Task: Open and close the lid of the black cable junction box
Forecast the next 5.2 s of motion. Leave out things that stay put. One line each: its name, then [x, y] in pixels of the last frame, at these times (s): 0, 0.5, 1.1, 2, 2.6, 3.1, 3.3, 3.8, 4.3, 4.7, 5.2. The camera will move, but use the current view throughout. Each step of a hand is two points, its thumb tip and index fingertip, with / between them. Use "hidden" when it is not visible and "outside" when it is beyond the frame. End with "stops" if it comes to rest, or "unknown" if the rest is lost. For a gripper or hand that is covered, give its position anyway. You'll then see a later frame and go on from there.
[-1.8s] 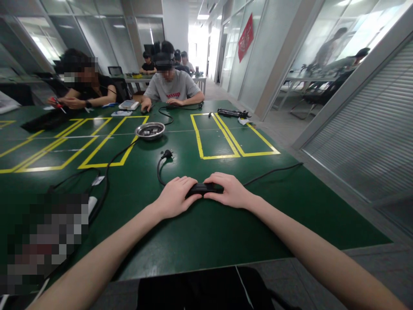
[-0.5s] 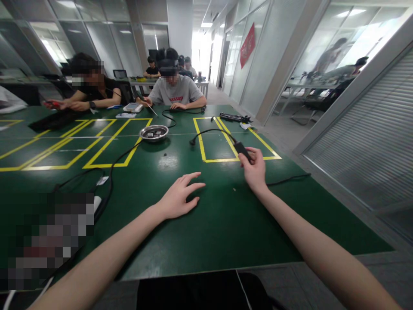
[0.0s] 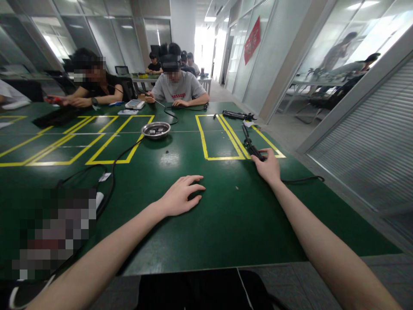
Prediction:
black junction box lid: [256, 153] [267, 154] [266, 155] [263, 156] [261, 152] [263, 151] [258, 160] [253, 157] [225, 171] [194, 203] [196, 199]
black junction box base: [255, 155] [266, 156] [265, 157] [262, 158] [260, 163] hidden hidden hidden hidden [204, 226] [207, 221]
circuit board with black power cord: [256, 154] [267, 155] [266, 156] [263, 157] [261, 158] [265, 156] [269, 155] [261, 157] [233, 170] [206, 208] [213, 192]
left hand: [199, 197]/[205, 192] [200, 196]/[206, 192] [200, 197]/[206, 192] [200, 196]/[206, 193] [200, 197]/[206, 192] [200, 197]/[206, 192] [200, 197]/[206, 193] [200, 197]/[206, 193] [201, 196]/[207, 189] [208, 221]/[195, 205] [206, 221]/[199, 199]
right hand: [251, 156]/[256, 153] [265, 155]/[270, 151] [264, 156]/[269, 155] [261, 157]/[266, 154] [268, 151]/[266, 153] [257, 157]/[265, 153] [263, 155]/[270, 151] [255, 160]/[259, 156] [227, 175]/[226, 169] [201, 219]/[195, 209] [209, 202]/[214, 191]

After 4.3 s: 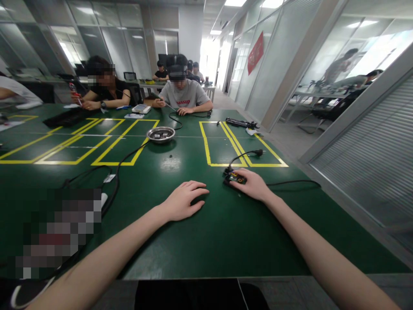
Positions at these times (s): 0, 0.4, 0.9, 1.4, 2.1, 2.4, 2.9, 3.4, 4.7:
black junction box lid: [228, 178] [197, 209] [199, 205] [200, 193] [204, 183] stops
black junction box base: hidden [206, 233] [210, 228] [209, 221] stops
circuit board with black power cord: [236, 177] [208, 214] [216, 199] [210, 201] [208, 201] [206, 200] [202, 199] [203, 197] [206, 197]
left hand: [203, 202]/[210, 195] [209, 228]/[197, 211] [208, 228]/[201, 205] [206, 220]/[207, 194] [200, 205]/[201, 200] [200, 206]/[202, 197] [200, 202]/[191, 199] [199, 201]/[191, 198] [202, 202]/[196, 196]
right hand: [229, 182]/[229, 176] [203, 226]/[197, 215] [212, 208]/[216, 197] [212, 206]/[210, 199] [207, 208]/[204, 199] [204, 207]/[202, 199] [201, 216]/[198, 187] [201, 214]/[200, 183] [218, 191]/[219, 199]

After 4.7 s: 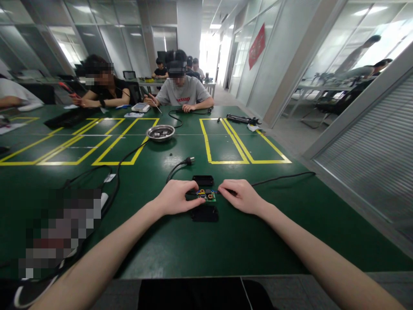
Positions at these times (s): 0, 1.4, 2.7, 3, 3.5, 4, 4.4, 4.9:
black junction box lid: [203, 181] [203, 181] [203, 181] [203, 181] [205, 188] [208, 194] [208, 199] [209, 203]
circuit board with black power cord: [206, 195] [203, 208] [207, 204] stops
left hand: [203, 200]/[196, 195] [198, 220]/[191, 208] [190, 189]/[184, 196] [193, 185]/[194, 177] [195, 194]/[198, 182] [190, 199]/[198, 193] [188, 196]/[199, 195] [198, 199]/[199, 197]
right hand: [219, 189]/[220, 197] [211, 206]/[216, 209] [217, 197]/[218, 199] [216, 190]/[211, 175] [214, 191]/[209, 183] [214, 201]/[208, 193] [215, 205]/[208, 195] [217, 210]/[208, 197]

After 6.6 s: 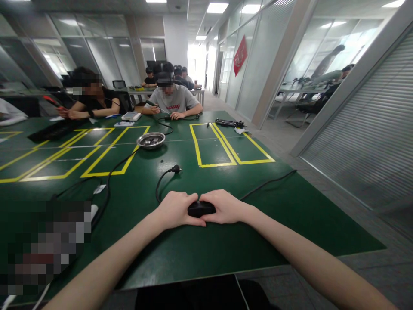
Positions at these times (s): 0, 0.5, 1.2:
left hand: [205, 227]/[191, 207] [203, 215]/[188, 207] [199, 206]/[192, 204]
right hand: [200, 221]/[203, 211] [202, 213]/[204, 209] [200, 209]/[195, 199]

